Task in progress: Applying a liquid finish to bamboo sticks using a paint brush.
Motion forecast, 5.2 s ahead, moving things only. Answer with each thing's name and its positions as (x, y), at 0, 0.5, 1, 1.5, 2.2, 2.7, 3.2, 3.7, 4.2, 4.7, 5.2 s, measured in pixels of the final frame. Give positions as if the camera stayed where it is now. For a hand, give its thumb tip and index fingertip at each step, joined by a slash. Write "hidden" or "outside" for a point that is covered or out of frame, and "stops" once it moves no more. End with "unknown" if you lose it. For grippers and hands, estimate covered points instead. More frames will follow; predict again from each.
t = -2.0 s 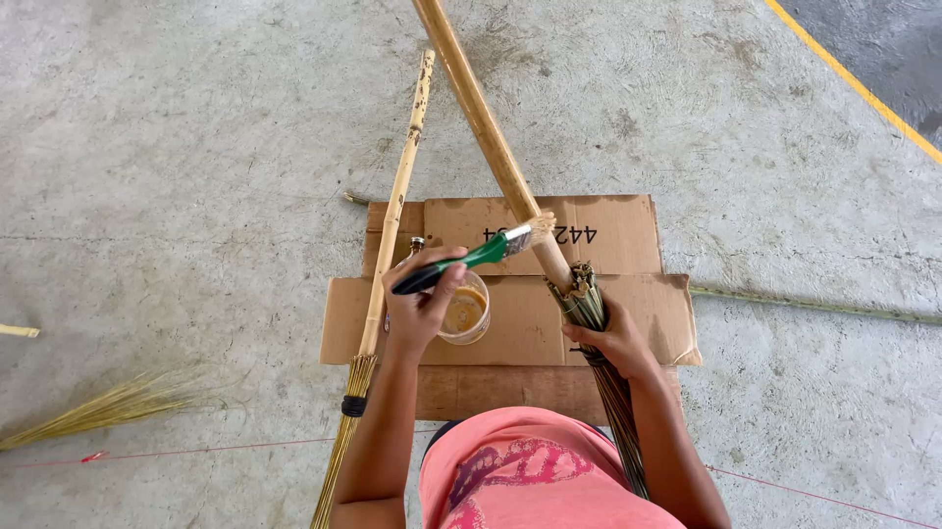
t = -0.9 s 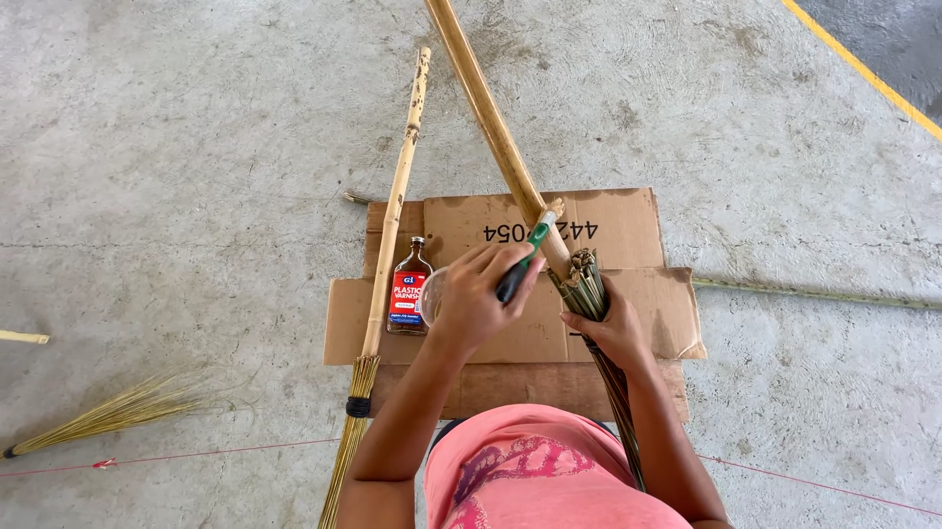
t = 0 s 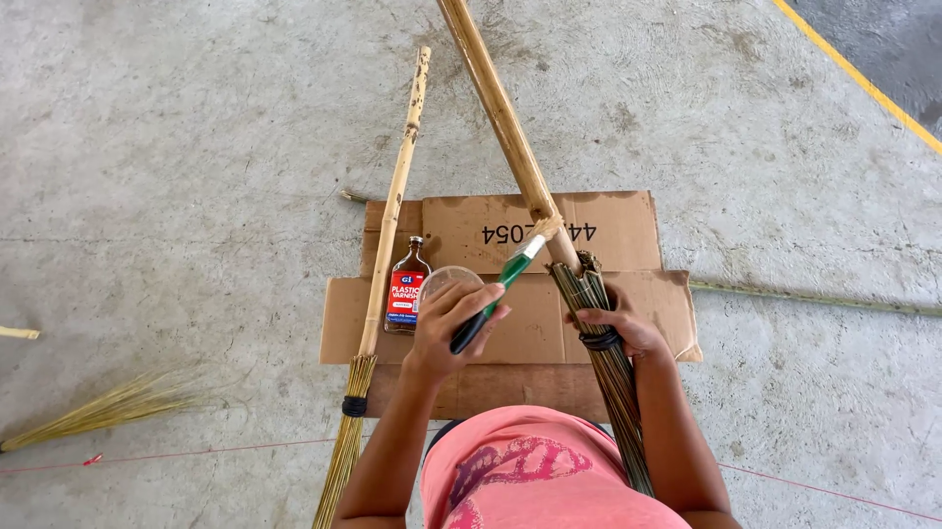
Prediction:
green and black paint brush: (509, 276) (503, 278) (479, 274) (493, 270) (524, 282) (506, 276) (512, 271) (508, 265) (502, 258) (522, 269) (528, 274)
left hand: (509, 311)/(501, 288) (501, 311)/(493, 288) (479, 302)/(467, 286) (495, 298)/(489, 277) (527, 317)/(521, 298) (507, 310)/(499, 289) (516, 300)/(508, 279) (510, 293)/(504, 275) (505, 281)/(498, 263) (527, 296)/(520, 282) (528, 300)/(522, 283)
right hand: (581, 316)/(580, 290) (567, 319)/(578, 292) (580, 297)/(582, 274) (565, 314)/(575, 289) (568, 312)/(582, 282) (576, 308)/(590, 276) (568, 314)/(564, 284) (563, 321)/(563, 290) (566, 325)/(563, 293) (570, 316)/(578, 293) (574, 319)/(593, 288)

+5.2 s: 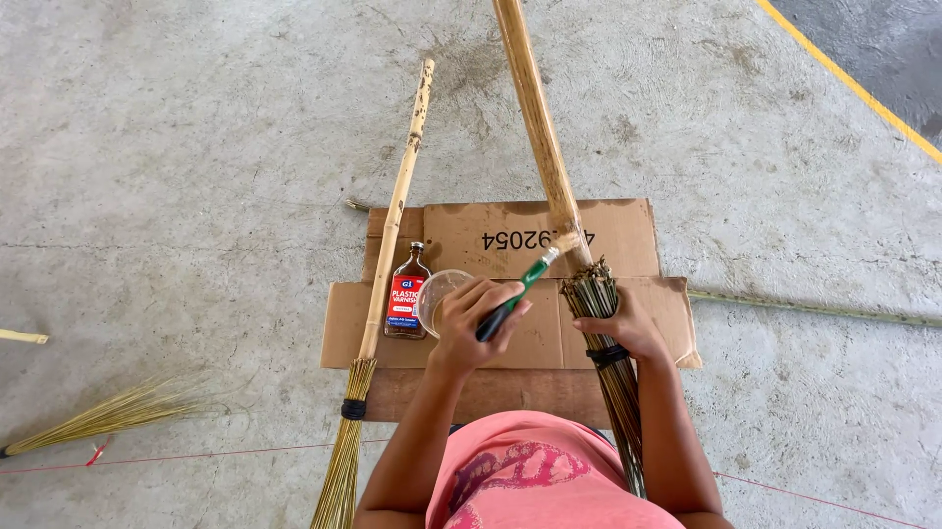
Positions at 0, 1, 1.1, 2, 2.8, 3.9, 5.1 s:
green and black paint brush: (528, 279) (508, 267) (531, 282) (457, 295) (448, 297) (492, 285) (529, 268)
left hand: (528, 305)/(523, 288) (515, 299)/(510, 279) (533, 312)/(529, 296) (464, 297)/(459, 289) (455, 299)/(450, 292) (484, 301)/(480, 281) (524, 272)/(523, 263)
right hand: (576, 326)/(595, 295) (570, 319)/(585, 285) (560, 324)/(582, 291) (562, 316)/(580, 289) (563, 313)/(582, 286) (557, 320)/(575, 286) (561, 318)/(590, 288)

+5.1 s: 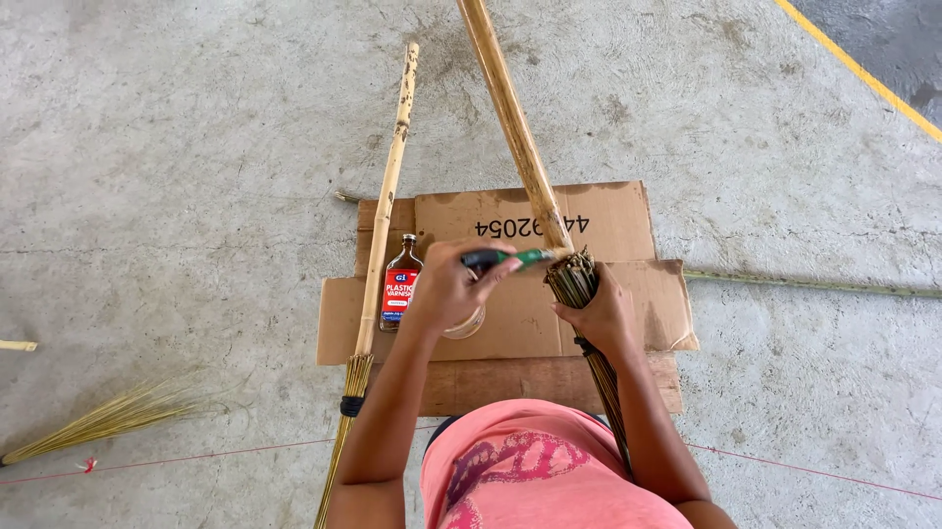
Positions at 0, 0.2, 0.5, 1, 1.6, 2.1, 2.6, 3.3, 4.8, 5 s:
green and black paint brush: (520, 259) (508, 239) (531, 241) (517, 257) (485, 241) (492, 255) (508, 251) (524, 262) (511, 266) (519, 270)
left hand: (516, 263)/(514, 254) (508, 248)/(506, 235) (535, 253)/(532, 240) (514, 267)/(511, 253) (486, 252)/(480, 241) (488, 262)/(486, 255) (505, 254)/(496, 248) (520, 255)/(514, 258) (512, 285)/(506, 267) (521, 297)/(513, 274)
right hand: (554, 307)/(582, 276) (555, 308)/(585, 276) (552, 307)/(581, 276) (564, 305)/(576, 275) (562, 312)/(580, 266) (569, 309)/(577, 277) (569, 309)/(583, 274) (567, 312)/(585, 265) (603, 296)/(573, 290) (577, 327)/(583, 291)

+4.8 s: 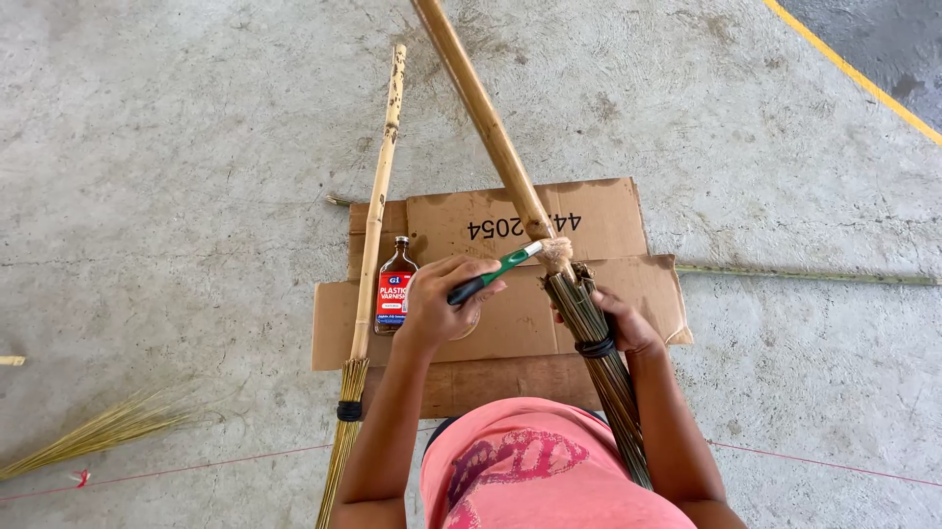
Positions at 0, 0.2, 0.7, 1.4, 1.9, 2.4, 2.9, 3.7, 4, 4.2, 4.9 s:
green and black paint brush: (503, 266) (511, 269) (505, 283) (502, 264) (462, 283) (506, 275) (483, 275) (507, 296) (480, 286) (502, 283) (480, 270)
left hand: (505, 285)/(498, 266) (513, 296)/(505, 274) (506, 303)/(498, 285) (505, 288)/(498, 267) (458, 302)/(446, 278) (506, 295)/(499, 274) (485, 305)/(477, 286) (508, 319)/(500, 296) (481, 305)/(472, 283) (508, 305)/(499, 284) (486, 295)/(480, 278)
right hand: (597, 294)/(567, 288) (571, 325)/(577, 289) (583, 315)/(573, 288) (586, 326)/(571, 280) (578, 320)/(571, 288) (571, 326)/(576, 285) (572, 334)/(571, 293) (576, 333)/(563, 288) (578, 332)/(562, 292) (576, 335)/(557, 295) (574, 338)/(559, 294)

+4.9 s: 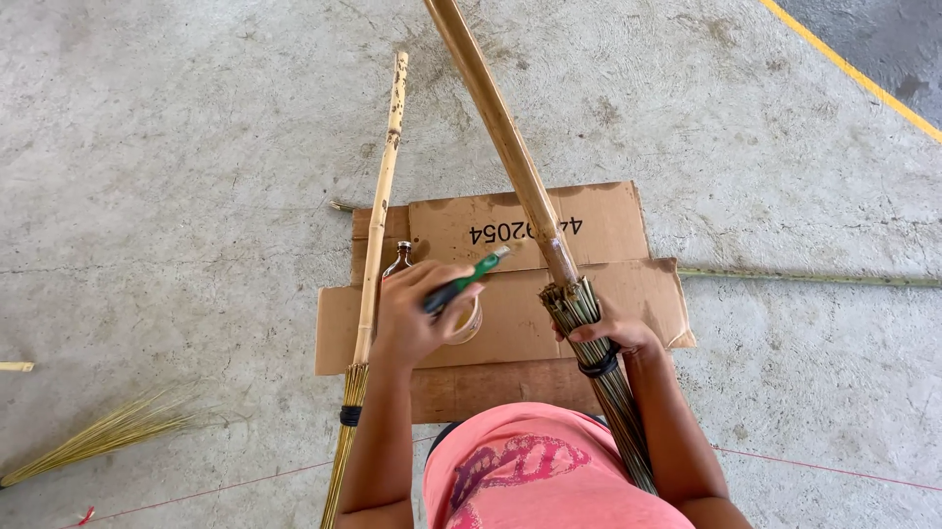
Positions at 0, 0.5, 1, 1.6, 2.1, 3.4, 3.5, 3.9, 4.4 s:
green and black paint brush: (477, 270) (471, 265) (479, 268) (420, 273) (443, 292) (494, 277) (496, 270) (499, 282) (488, 280)
left hand: (483, 296)/(477, 278) (473, 291)/(462, 273) (481, 283)/(472, 265) (422, 266)/(414, 263) (447, 292)/(445, 282) (486, 291)/(481, 272) (490, 290)/(484, 269) (494, 300)/(490, 278) (482, 299)/(480, 283)
right hand: (573, 338)/(558, 294) (595, 338)/(547, 320) (596, 334)/(549, 320) (580, 337)/(566, 312) (588, 335)/(567, 300) (554, 330)/(567, 277) stops

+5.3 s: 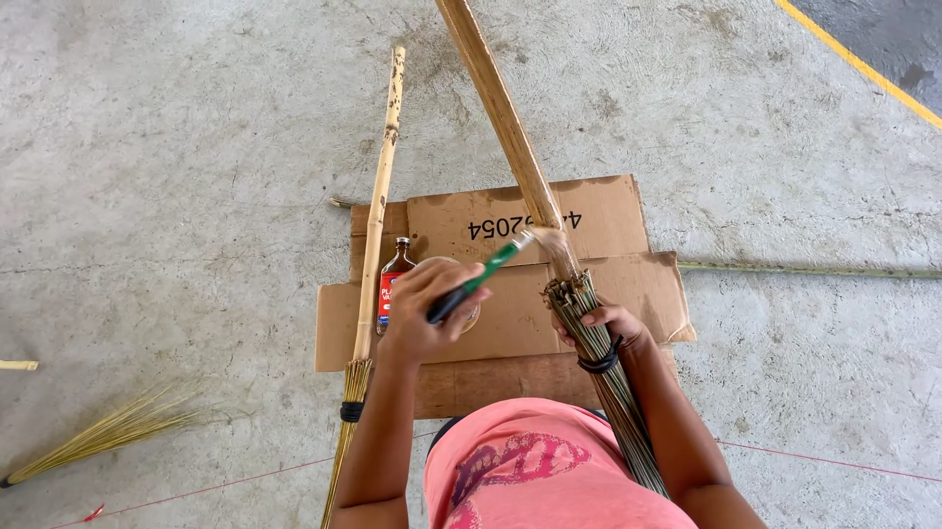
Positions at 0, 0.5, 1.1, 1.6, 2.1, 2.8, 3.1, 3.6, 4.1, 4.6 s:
green and black paint brush: (492, 266) (480, 267) (495, 265) (507, 279) (375, 264) (446, 293) (448, 301) (438, 315) (438, 315) hidden
broom with thick bamboo handle and green bristles: (568, 278) (554, 283) (552, 281) (547, 296) (556, 295) (574, 282) (582, 277) (513, 245) (358, 98) (80, 348)
left hand: (488, 292)/(483, 275) (480, 284)/(469, 266) (497, 281)/(486, 269) (511, 295)/(499, 281) (371, 266)/(365, 261) (451, 296)/(454, 280) (449, 310)/(454, 287) (605, 390)/(581, 326) (548, 281)/(517, 251) (414, 302)/(373, 274)
right hand: (588, 321)/(551, 304) (576, 335)/(551, 290) (560, 322)/(564, 270) (555, 334)/(555, 288) (562, 334)/(567, 293) (571, 319)/(580, 277) (577, 315)/(589, 271) (513, 292)/(511, 231) (493, 327)/(522, 174) (602, 307)/(606, 282)

